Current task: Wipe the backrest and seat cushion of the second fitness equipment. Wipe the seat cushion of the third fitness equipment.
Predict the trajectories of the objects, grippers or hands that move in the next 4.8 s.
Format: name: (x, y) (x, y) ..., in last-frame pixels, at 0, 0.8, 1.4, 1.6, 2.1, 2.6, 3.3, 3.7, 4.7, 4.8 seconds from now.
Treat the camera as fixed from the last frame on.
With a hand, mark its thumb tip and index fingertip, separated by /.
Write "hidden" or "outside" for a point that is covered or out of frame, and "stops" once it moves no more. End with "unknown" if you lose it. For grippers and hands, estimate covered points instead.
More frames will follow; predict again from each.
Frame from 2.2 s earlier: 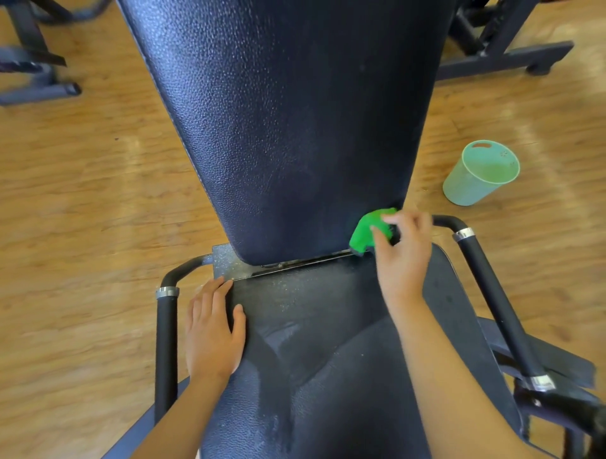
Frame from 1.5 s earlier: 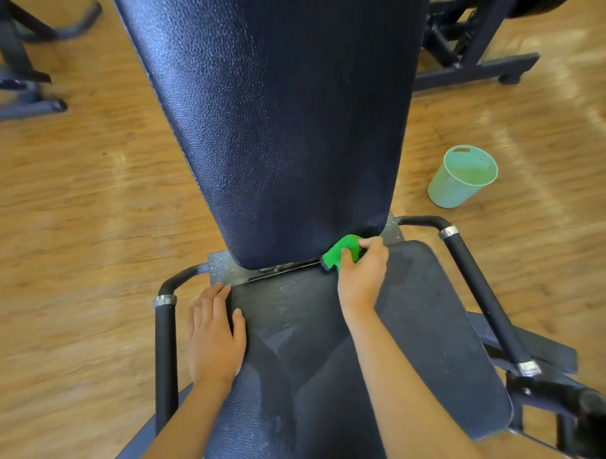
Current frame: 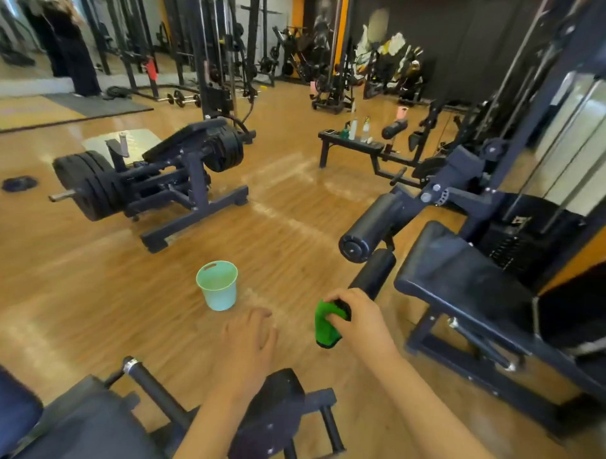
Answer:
green and black cleaning cloth: (329, 323) (414, 318) (353, 218) (331, 203) (291, 184) (269, 166) (240, 137) (234, 121) (207, 124) (212, 124)
left hand: (273, 322)/(272, 311) (355, 305)/(349, 298) (352, 224)/(350, 223) (335, 209)/(334, 202) (277, 191)/(273, 189) (255, 172)/(251, 177) (221, 142)/(218, 140) (219, 126)/(213, 122) (196, 123)/(195, 122) (196, 123)/(195, 122)
right hand: (327, 314)/(322, 302) (408, 307)/(408, 298) (350, 212)/(349, 208) (324, 202)/(324, 200) (288, 181)/(284, 179) (262, 163)/(264, 164) (237, 135)/(237, 133) (232, 121)/(231, 117) (207, 128)/(206, 121) (213, 127)/(211, 122)

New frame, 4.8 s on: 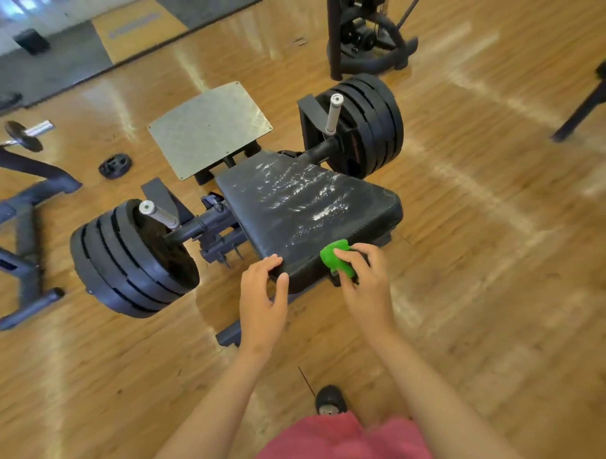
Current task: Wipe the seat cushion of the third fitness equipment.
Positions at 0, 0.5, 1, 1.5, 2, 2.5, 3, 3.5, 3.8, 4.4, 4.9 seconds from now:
green and black cleaning cloth: (338, 258) (328, 261) (366, 237) (410, 205) (399, 191) (385, 185) (400, 197) (380, 189) (370, 186) (346, 178) (321, 171)
left hand: (283, 272)/(282, 259) (283, 272)/(283, 257) (279, 265)/(284, 259) (349, 220)/(340, 206) (354, 197)/(352, 199) (353, 196)/(354, 203) (351, 195)/(350, 203) (347, 182)/(337, 176) (328, 169)/(322, 170) (325, 172)/(319, 174) (320, 171)/(318, 172)
right hand: (342, 270)/(338, 251) (325, 272)/(327, 252) (363, 245)/(365, 227) (407, 203)/(402, 189) (395, 193)/(387, 181) (383, 186)/(372, 177) (396, 198)/(386, 193) (374, 194)/(366, 185) (364, 189)/(356, 180) (343, 180)/(340, 176) (320, 171)/(315, 170)

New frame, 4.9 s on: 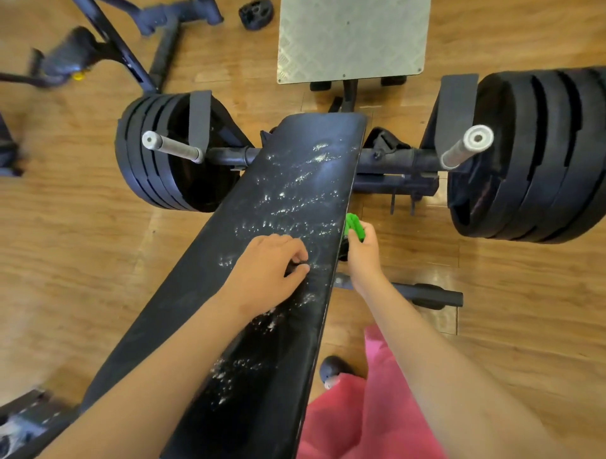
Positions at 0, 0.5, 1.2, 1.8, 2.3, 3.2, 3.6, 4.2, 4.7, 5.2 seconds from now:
green and black cleaning cloth: (352, 231) (350, 239) (359, 195) (367, 152) (365, 169) (364, 181) (370, 148) (372, 137) (370, 113) (334, 111)
left hand: (305, 263)/(306, 260) (335, 195)/(334, 179) (339, 176)/(339, 167) (342, 170)/(344, 164) (344, 168)/(344, 162) (337, 165)/(336, 153) (339, 137)/(337, 131) (332, 126)/(329, 121) (302, 133)/(296, 127) (281, 130)/(268, 154)
right hand: (349, 231)/(346, 224) (348, 237)/(345, 229) (355, 193)/(353, 187) (364, 153)/(362, 151) (360, 169)/(357, 165) (356, 183)/(354, 180) (364, 147)/(361, 150) (368, 138)/(366, 141) (369, 112)/(366, 114) (329, 111)/(329, 116)

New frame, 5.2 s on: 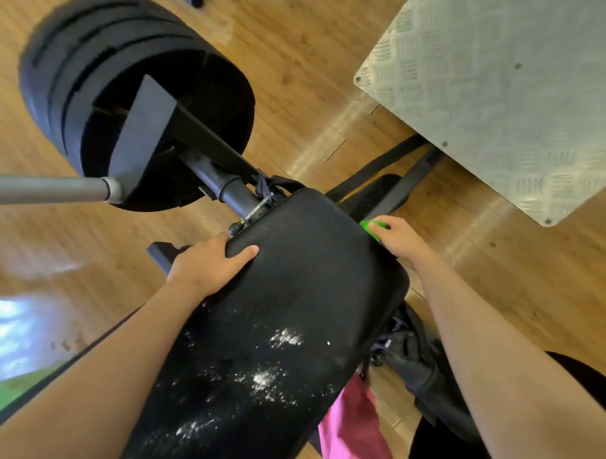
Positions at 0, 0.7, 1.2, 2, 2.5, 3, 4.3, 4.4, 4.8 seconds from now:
green and black cleaning cloth: (374, 229) (342, 202) (280, 192) (249, 215) (105, 321) (106, 321) outside outside outside
left hand: (258, 242)/(233, 238) (256, 241)/(233, 234) (234, 245)/(215, 248) (156, 298)/(141, 317) (79, 362)/(78, 352) outside outside outside outside
right hand: (367, 224)/(363, 230) (334, 195)/(335, 198) (272, 194)/(274, 197) (241, 220)/(243, 224) (81, 332)/(95, 331) (86, 337)/(107, 332) outside outside outside

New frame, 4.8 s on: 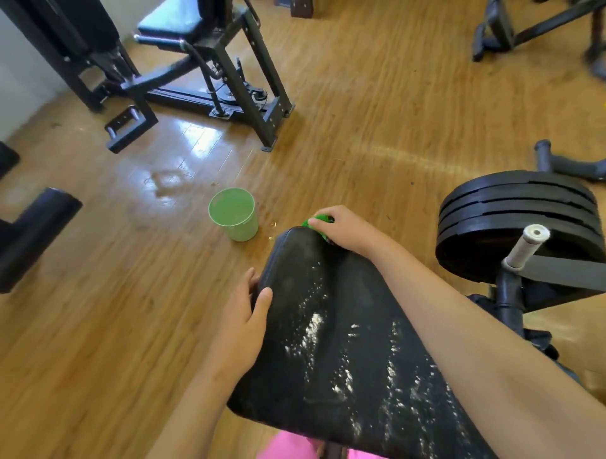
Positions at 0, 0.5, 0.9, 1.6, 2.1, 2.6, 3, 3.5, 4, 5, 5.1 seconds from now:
green and black cleaning cloth: (320, 223) (256, 268) (267, 265) (294, 300) (331, 287) (346, 242) (342, 297) (248, 351) (276, 298) (299, 388) (300, 384)
left hand: (268, 287)/(256, 262) (248, 328)/(246, 306) (237, 332)/(245, 323) (232, 337)/(245, 327) (229, 337)/(243, 328) (231, 337)/(246, 331) (231, 336)/(245, 328) (216, 347)/(236, 351) (224, 367)/(234, 357) (244, 321)/(247, 325) (242, 322)/(247, 326)
right hand: (307, 218)/(311, 230) (245, 271)/(256, 268) (258, 271)/(257, 261) (303, 312)/(284, 294) (339, 300)/(324, 278) (347, 245)/(338, 229) (345, 305)/(335, 283) (258, 358)/(241, 339) (281, 307)/(270, 288) (304, 399)/(291, 378) (306, 393)/(292, 374)

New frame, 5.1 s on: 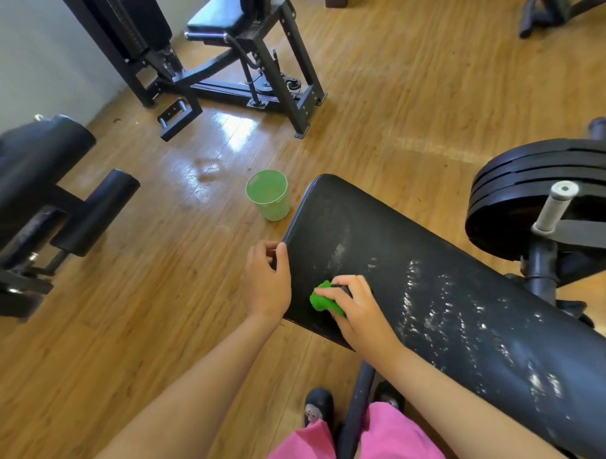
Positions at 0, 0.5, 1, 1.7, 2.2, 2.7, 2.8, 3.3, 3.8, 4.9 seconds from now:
green and black cleaning cloth: (326, 299) (334, 285) (357, 236) (346, 245) (311, 288) (343, 226) (332, 278) (384, 201) (363, 319) (332, 306)
left hand: (280, 243)/(283, 248) (279, 244)/(283, 249) (280, 245)/(283, 249) (281, 246)/(284, 250) (278, 246)/(282, 250) (278, 247)/(282, 249) (277, 247)/(282, 250) (276, 248)/(282, 251) (277, 248)/(281, 250) (316, 268)/(318, 255)
right hand: (331, 309)/(319, 289) (338, 293)/(334, 276) (343, 235)/(351, 228) (345, 251)/(341, 243) (312, 295)/(308, 285) (345, 235)/(341, 222) (336, 290)/(328, 273) (388, 205)/(383, 192) (371, 328)/(358, 314) (329, 315)/(326, 299)

